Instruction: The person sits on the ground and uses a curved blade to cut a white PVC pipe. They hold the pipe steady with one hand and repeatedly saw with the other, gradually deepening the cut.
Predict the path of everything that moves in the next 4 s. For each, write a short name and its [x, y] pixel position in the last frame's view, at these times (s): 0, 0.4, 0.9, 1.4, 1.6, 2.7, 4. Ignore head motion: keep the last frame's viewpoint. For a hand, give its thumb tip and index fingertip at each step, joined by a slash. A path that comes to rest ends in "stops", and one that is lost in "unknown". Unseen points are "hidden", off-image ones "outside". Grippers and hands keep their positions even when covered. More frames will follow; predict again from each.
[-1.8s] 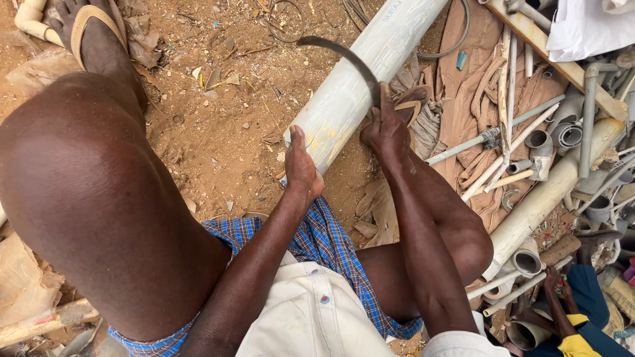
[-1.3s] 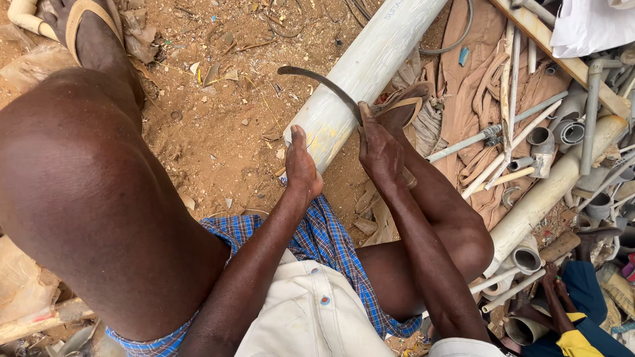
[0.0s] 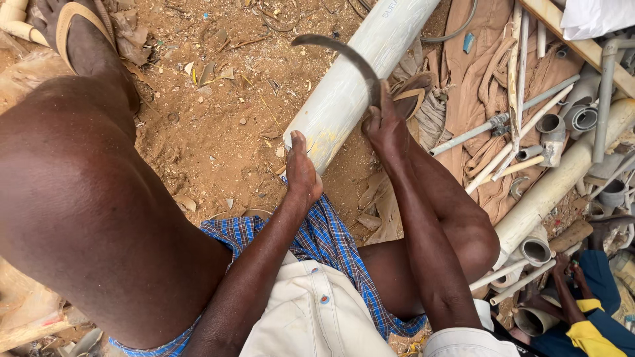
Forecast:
curved metal sickle: [366, 70] [348, 94] [346, 93] [347, 92] [362, 78] [365, 60] [351, 89]
right hand: [375, 109]/[387, 82] [356, 130]/[368, 103] [354, 128]/[365, 98] [354, 126]/[367, 97] [370, 110]/[384, 83] [372, 96]/[383, 68] [364, 117]/[369, 85]

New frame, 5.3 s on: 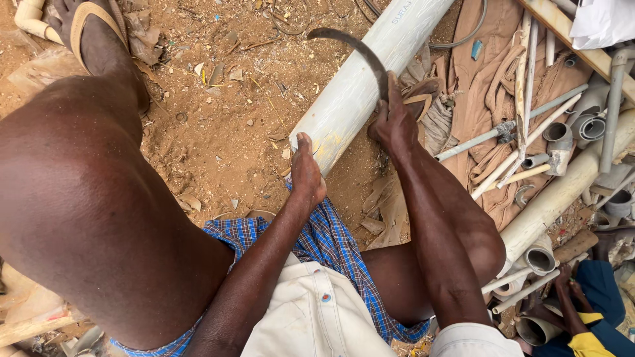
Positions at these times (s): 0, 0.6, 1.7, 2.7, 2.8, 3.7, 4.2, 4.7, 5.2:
curved metal sickle: [376, 65] [369, 78] [369, 80] [371, 88] [384, 79] [398, 60] [358, 97] [401, 63] [375, 79]
left hand: [298, 136]/[302, 139] [301, 132]/[304, 137] [295, 130]/[302, 134] [296, 129]/[303, 131] [297, 129]/[303, 131] [309, 127]/[313, 130] [308, 130]/[316, 131] [331, 140]/[324, 143] [298, 120]/[309, 113]
right hand: [380, 99]/[395, 71] [370, 118]/[388, 95] [365, 126]/[386, 103] [362, 136]/[384, 115] [376, 123]/[399, 102] [388, 105]/[413, 83] [354, 145]/[375, 125] [388, 114]/[412, 94] [370, 126]/[392, 102]

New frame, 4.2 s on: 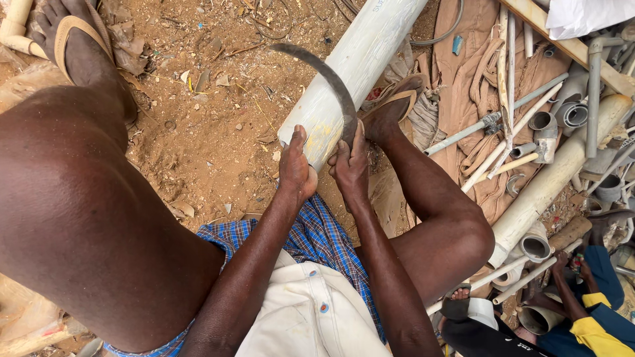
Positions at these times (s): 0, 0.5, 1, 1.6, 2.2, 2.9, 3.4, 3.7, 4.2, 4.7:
large white PVC pipe: [347, 75] [354, 77] [346, 71] [343, 70] [342, 65] [338, 60] [337, 64] stops
curved metal sickle: [343, 95] [383, 60] [358, 76] [360, 70] [385, 43] [388, 40] [368, 64] [392, 43] [371, 70] [388, 51]
left hand: [296, 129]/[305, 131] [319, 138]/[314, 142] [284, 119]/[296, 113] [290, 118]/[293, 115] [282, 109]/[289, 108] [272, 104]/[284, 106] stops
right hand: [342, 142]/[362, 121] [373, 110]/[395, 90] [356, 122]/[377, 98] [353, 115]/[374, 94] [368, 87]/[391, 70] [375, 83]/[397, 65] [351, 110]/[374, 94] [377, 87]/[399, 73] [349, 120]/[373, 107] [371, 94]/[394, 80]

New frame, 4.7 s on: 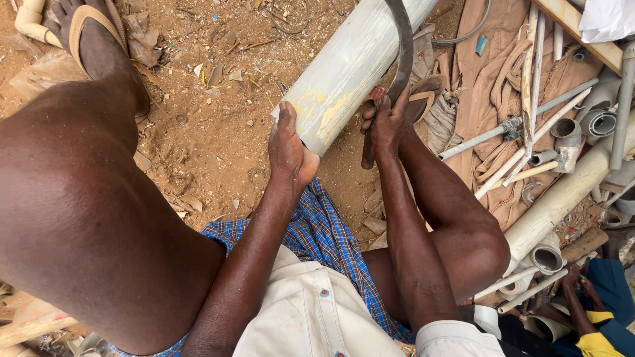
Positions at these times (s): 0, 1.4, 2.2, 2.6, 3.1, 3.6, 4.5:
curved metal sickle: [406, 52] [384, 68] [390, 57] [356, 87] [397, 55] [362, 81] [362, 80]
left hand: [281, 108]/[292, 108] [285, 108]/[297, 105] [284, 108]/[295, 107] [283, 109]/[296, 104] [284, 111]/[292, 109] [283, 113]/[294, 110] [290, 119]/[295, 116]
right hand: [385, 97]/[410, 82] [360, 121]/[384, 108] [370, 105]/[393, 89] [344, 138]/[366, 119] [382, 103]/[407, 87] [347, 133]/[370, 116] [345, 135]/[365, 120]

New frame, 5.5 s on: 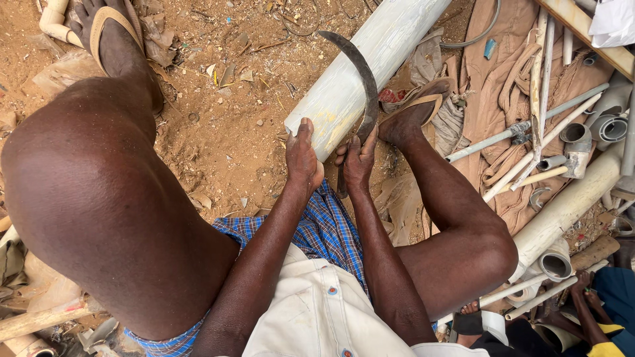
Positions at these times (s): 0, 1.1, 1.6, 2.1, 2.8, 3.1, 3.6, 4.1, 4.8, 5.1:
large white PVC pipe: [361, 72] [364, 73] [367, 72] [369, 74] [377, 73] [381, 68] [381, 71] [381, 70] [375, 82] [380, 81]
curved metal sickle: [370, 89] [372, 89] [390, 80] [372, 97] [375, 97] [389, 90] [349, 121] [349, 118] [355, 120] [360, 110]
left hand: [303, 122]/[305, 120] [306, 125]/[309, 122] [305, 121]/[303, 125] [301, 119]/[309, 116] [290, 119]/[310, 110] [301, 119]/[310, 117] [313, 135]/[324, 131] [306, 135]/[319, 133] [309, 137]/[326, 131] [310, 136]/[331, 132]
right hand: [355, 137]/[374, 122] [354, 136]/[371, 124] [372, 130]/[389, 117] [359, 145]/[376, 128] [364, 147]/[379, 127] [378, 139]/[396, 119] [350, 157]/[367, 132] [350, 155]/[368, 132] [357, 155]/[373, 132] [356, 156]/[375, 133]

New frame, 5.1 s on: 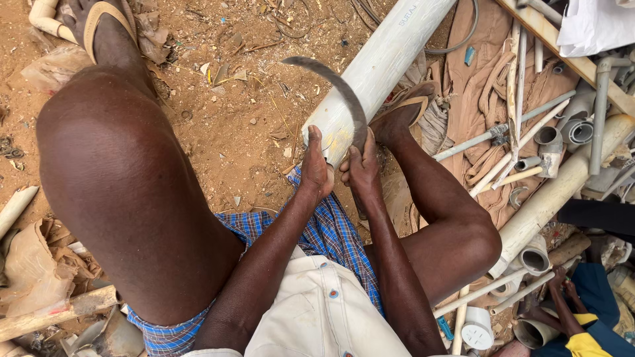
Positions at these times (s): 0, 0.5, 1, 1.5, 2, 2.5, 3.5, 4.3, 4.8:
curved metal sickle: [354, 105] [335, 121] [321, 120] [331, 120] [320, 123] [319, 128] [321, 130] [359, 110] [322, 129]
left hand: [307, 130]/[325, 128] [315, 129]/[325, 132] [322, 131]/[326, 134] [316, 130]/[322, 139] [312, 131]/[326, 135] [310, 132]/[318, 136] [312, 132]/[325, 140] [316, 131]/[322, 134] [308, 131]/[322, 128]
right hand: [351, 149]/[369, 127] [345, 154]/[353, 131] [346, 165]/[341, 141] [350, 158]/[344, 134] [343, 167]/[338, 142] [341, 168]/[336, 144] [341, 168]/[338, 144] [363, 145]/[366, 121] [348, 169]/[342, 148]

